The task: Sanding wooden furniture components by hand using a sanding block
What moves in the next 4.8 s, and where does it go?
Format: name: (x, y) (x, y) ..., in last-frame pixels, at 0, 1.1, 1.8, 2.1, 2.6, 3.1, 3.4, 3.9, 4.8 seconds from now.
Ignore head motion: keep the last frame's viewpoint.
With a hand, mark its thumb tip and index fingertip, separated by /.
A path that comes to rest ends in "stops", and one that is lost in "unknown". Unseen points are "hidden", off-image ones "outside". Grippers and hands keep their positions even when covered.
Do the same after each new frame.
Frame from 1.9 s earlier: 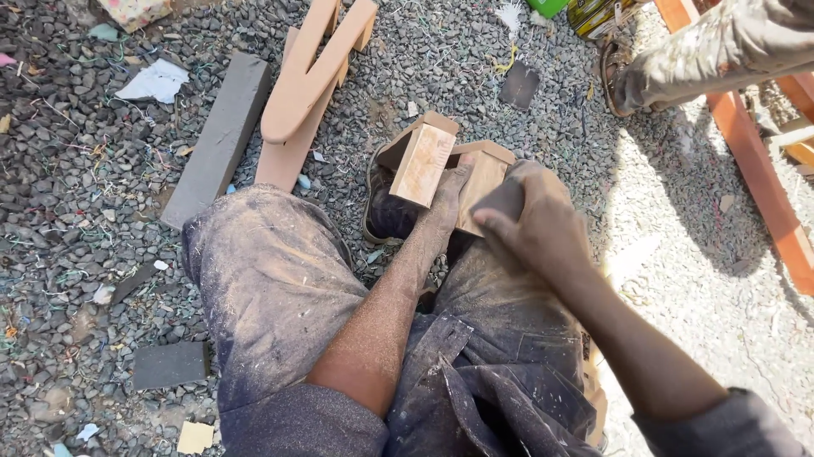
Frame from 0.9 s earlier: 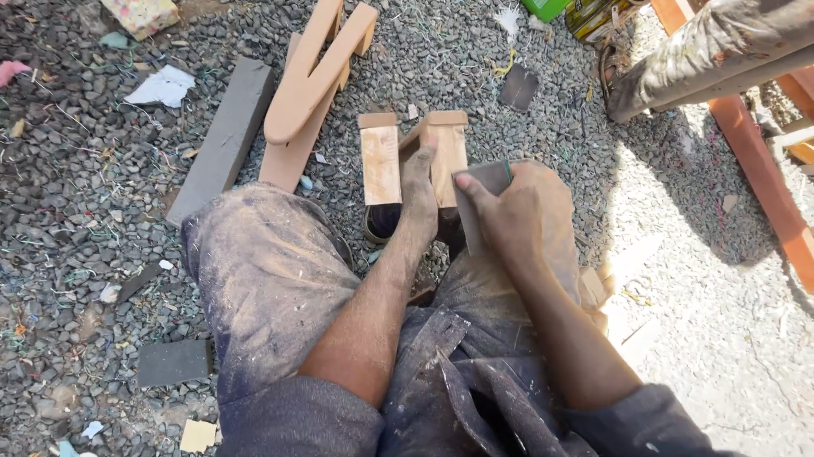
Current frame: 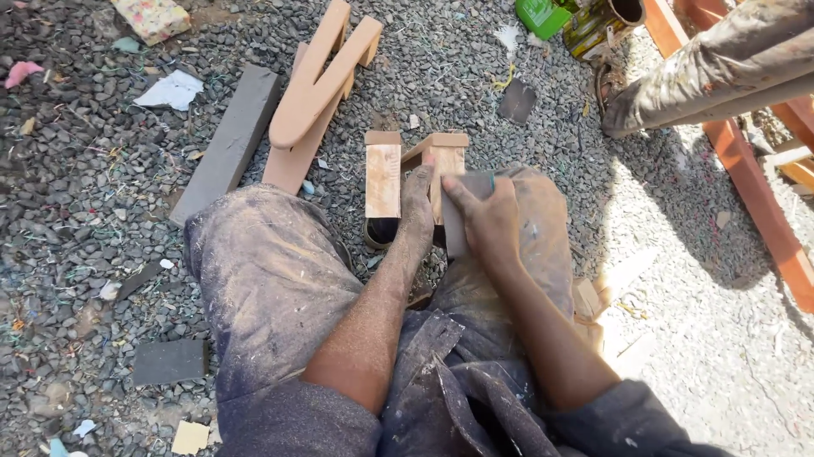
dark grey sanding block: (463, 207) (465, 179) (467, 227) (465, 193) (465, 233) (469, 207) (464, 221) (466, 193) (485, 186)
left hand: (426, 162)/(431, 169) (426, 159)/(434, 165) (429, 159)/(433, 171) (428, 155)/(432, 161) (427, 158)/(432, 159) (433, 158)/(439, 167) (425, 139)/(441, 158) (436, 149)/(453, 173) (434, 150)/(449, 172)
right hand: (443, 182)/(476, 194) (450, 147)/(489, 152) (448, 200)/(483, 212) (447, 164)/(484, 175) (432, 211)/(473, 220) (454, 177)/(487, 192) (440, 194)/(469, 208) (454, 163)/(486, 177) (478, 170)/(471, 158)

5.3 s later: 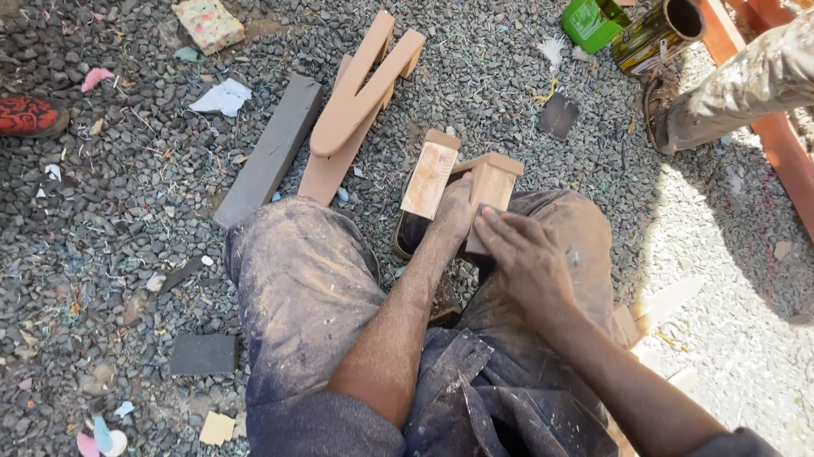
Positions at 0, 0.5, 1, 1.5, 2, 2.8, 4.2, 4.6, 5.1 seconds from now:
wooden furniture component with two block legs: (486, 185) (478, 174) (481, 181) (478, 182) (484, 186) (484, 191) (485, 184) (467, 180) (479, 179)
dark grey sanding block: (483, 236) (479, 202) (474, 236) (489, 205) (481, 231) (473, 245) (490, 237) (475, 253) (491, 219)
left hand: (471, 177)/(483, 189) (468, 177)/(485, 186) (465, 177)/(477, 186) (467, 177)/(472, 183) (468, 185)/(480, 197) (468, 187)/(478, 201) (475, 166)/(489, 189) (462, 158)/(460, 167) (462, 154)/(476, 181)
right hand: (504, 247)/(476, 216) (495, 223)/(476, 183) (493, 255)/(472, 212) (500, 225)/(493, 184) (506, 250)/(484, 203) (491, 264)/(471, 218) (474, 208)/(515, 215) (457, 221)/(494, 232) (473, 187)/(510, 196)

